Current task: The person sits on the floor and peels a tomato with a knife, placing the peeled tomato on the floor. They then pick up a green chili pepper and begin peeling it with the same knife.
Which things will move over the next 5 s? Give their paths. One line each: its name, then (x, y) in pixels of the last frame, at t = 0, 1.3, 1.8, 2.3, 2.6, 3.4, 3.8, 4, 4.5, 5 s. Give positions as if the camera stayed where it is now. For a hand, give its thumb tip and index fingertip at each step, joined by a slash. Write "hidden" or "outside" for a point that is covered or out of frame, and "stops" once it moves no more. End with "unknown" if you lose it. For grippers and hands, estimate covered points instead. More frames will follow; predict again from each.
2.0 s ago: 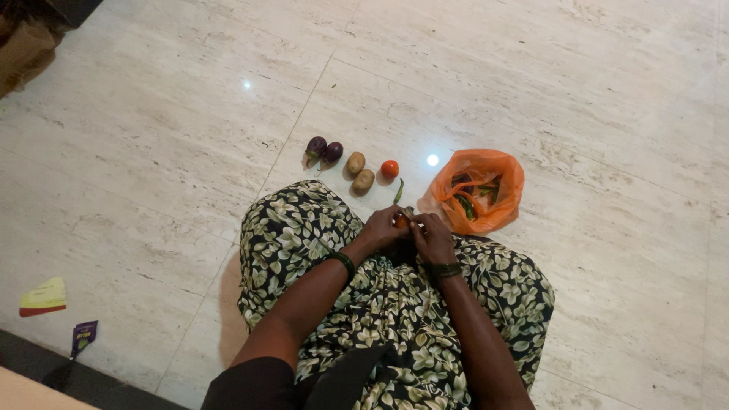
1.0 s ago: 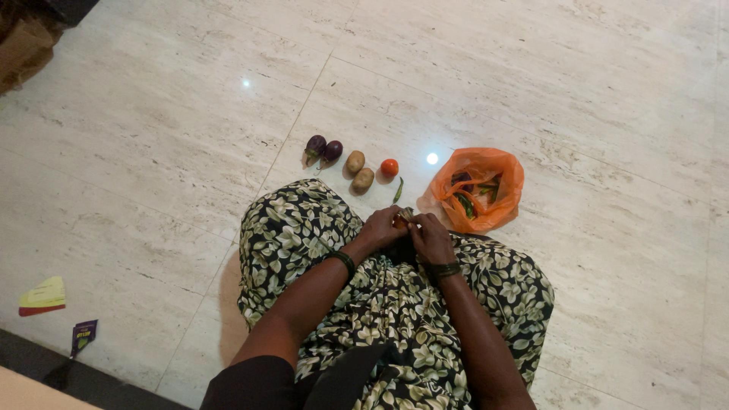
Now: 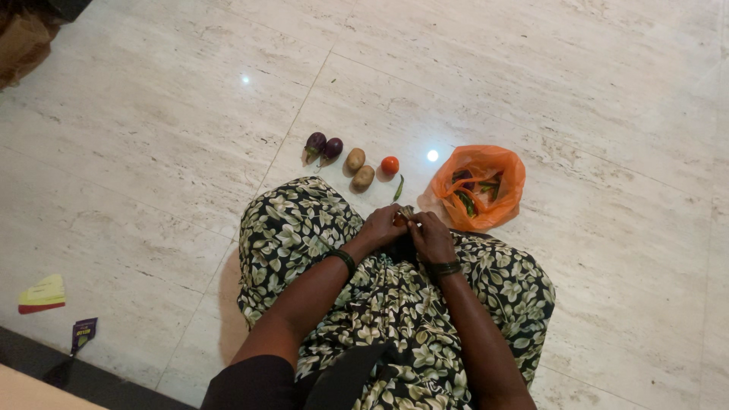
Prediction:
left hand: (408, 226)/(400, 217) (408, 227)/(401, 217) (407, 229)/(403, 215) (409, 229)/(403, 217) (411, 226)/(405, 211) (415, 217)/(407, 209) (410, 211)/(404, 206) (411, 217)/(406, 211) stops

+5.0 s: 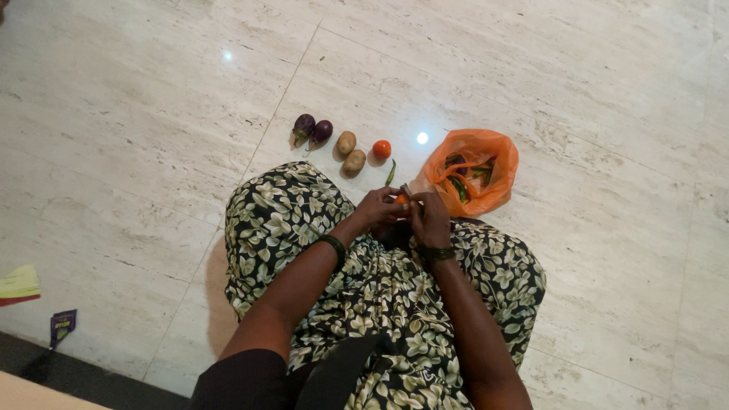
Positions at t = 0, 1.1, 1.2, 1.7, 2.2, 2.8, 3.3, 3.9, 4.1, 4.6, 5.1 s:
red tomato: (401, 199) (402, 201) (400, 202) (394, 205) (394, 204) (390, 154) (387, 129) (389, 136) stops
small dark checked cloth: (407, 191) (408, 192) (406, 194) (402, 199) (403, 200) (419, 191) (404, 207) stops
left hand: (405, 206)/(402, 193) (406, 206)/(405, 196) (406, 209)/(403, 196) (400, 212)/(395, 198) (403, 212)/(395, 199) (396, 159)/(386, 145) (393, 134)/(382, 120) (394, 142)/(385, 131) (392, 146)/(385, 135) (392, 149)/(383, 130) (380, 163)/(386, 148)
right hand: (415, 202)/(416, 198) (416, 202)/(417, 200) (415, 202)/(416, 199) (408, 208)/(410, 203) (410, 206)/(413, 202) (431, 186)/(433, 184) (412, 203)/(414, 201) stops

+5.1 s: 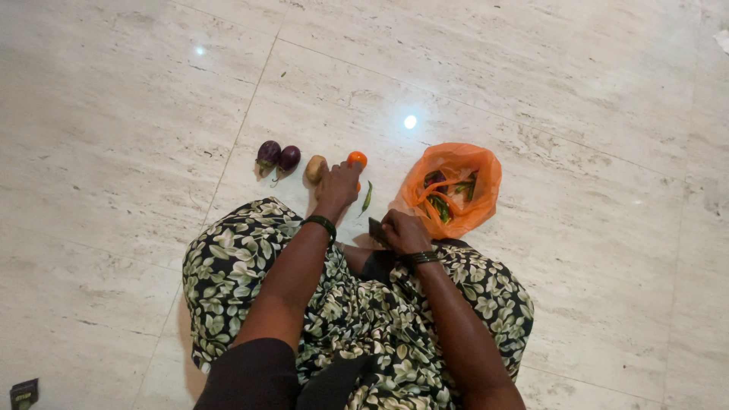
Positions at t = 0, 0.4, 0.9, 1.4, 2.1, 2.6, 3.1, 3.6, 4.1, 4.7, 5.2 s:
red tomato: (357, 159) (360, 159) (360, 151) (366, 124) stops
red tomato: (357, 187) (357, 187) (357, 187) (363, 170) stops
left hand: (352, 184)/(357, 168) (353, 179)/(359, 169) (357, 177)/(362, 157) (360, 181)/(364, 157) (367, 182)/(364, 157) (367, 182)/(363, 158) (366, 183)/(363, 159) (367, 182)/(364, 158) (369, 184)/(365, 159) (371, 179)/(364, 160) (372, 178)/(366, 156)

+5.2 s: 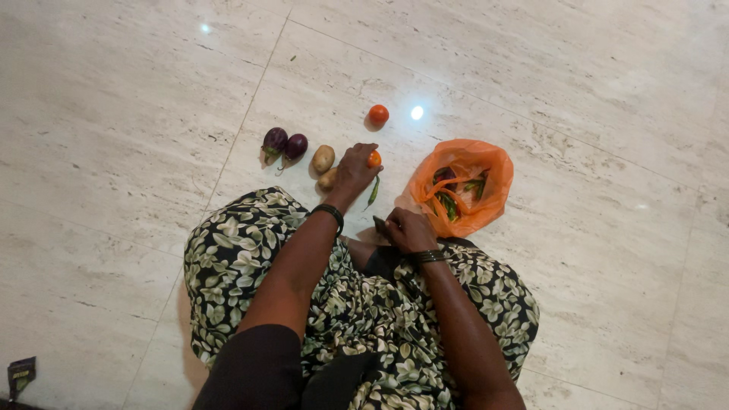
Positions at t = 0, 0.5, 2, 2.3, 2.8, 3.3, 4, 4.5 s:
small dark checked cloth: (380, 225) (381, 227) (381, 228) (382, 229) (381, 224) (380, 223) (457, 204) (463, 161)
left hand: (381, 168)/(376, 146) (370, 144)/(363, 130) (375, 144)/(376, 141) (373, 154)/(372, 154) (372, 133)/(366, 100) (370, 200)/(369, 179) (384, 193)/(383, 180) (390, 190)/(388, 177)
right hand: (389, 223)/(392, 222) (388, 222)/(391, 221) (388, 224)/(392, 224) (387, 224)/(391, 224) (387, 221)/(391, 220) (386, 219)/(390, 217) (473, 190)/(478, 194) (481, 156)/(489, 131)

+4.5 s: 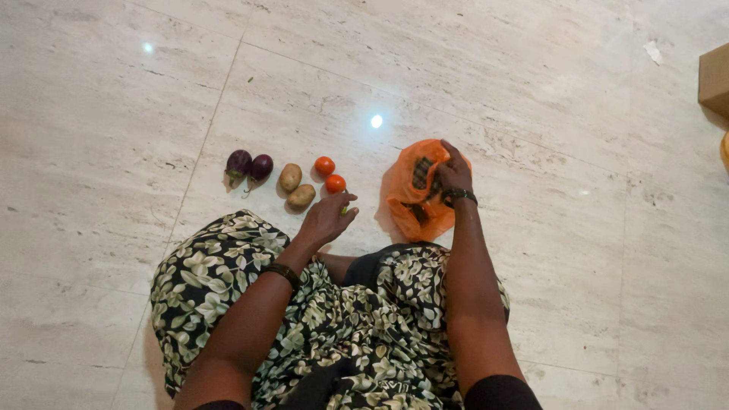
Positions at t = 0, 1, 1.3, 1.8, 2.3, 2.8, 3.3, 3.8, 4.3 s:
small dark checked cloth: (424, 174) (337, 198) (338, 203) (357, 216) (405, 200) (405, 200) (428, 193) (400, 196) (405, 202)
left hand: (357, 211)/(353, 198) (333, 196)/(338, 195) (334, 198)/(337, 198) (341, 209)/(348, 205) (347, 214)/(349, 208) (348, 215)/(349, 209) (350, 215)/(350, 210) stops
right hand: (440, 169)/(444, 145) (341, 230)/(340, 201) (347, 215)/(346, 206) (368, 218)/(356, 193) (412, 198)/(410, 181) (409, 197)/(412, 191) (431, 194)/(433, 186) (404, 202)/(406, 188) (412, 201)/(415, 195)

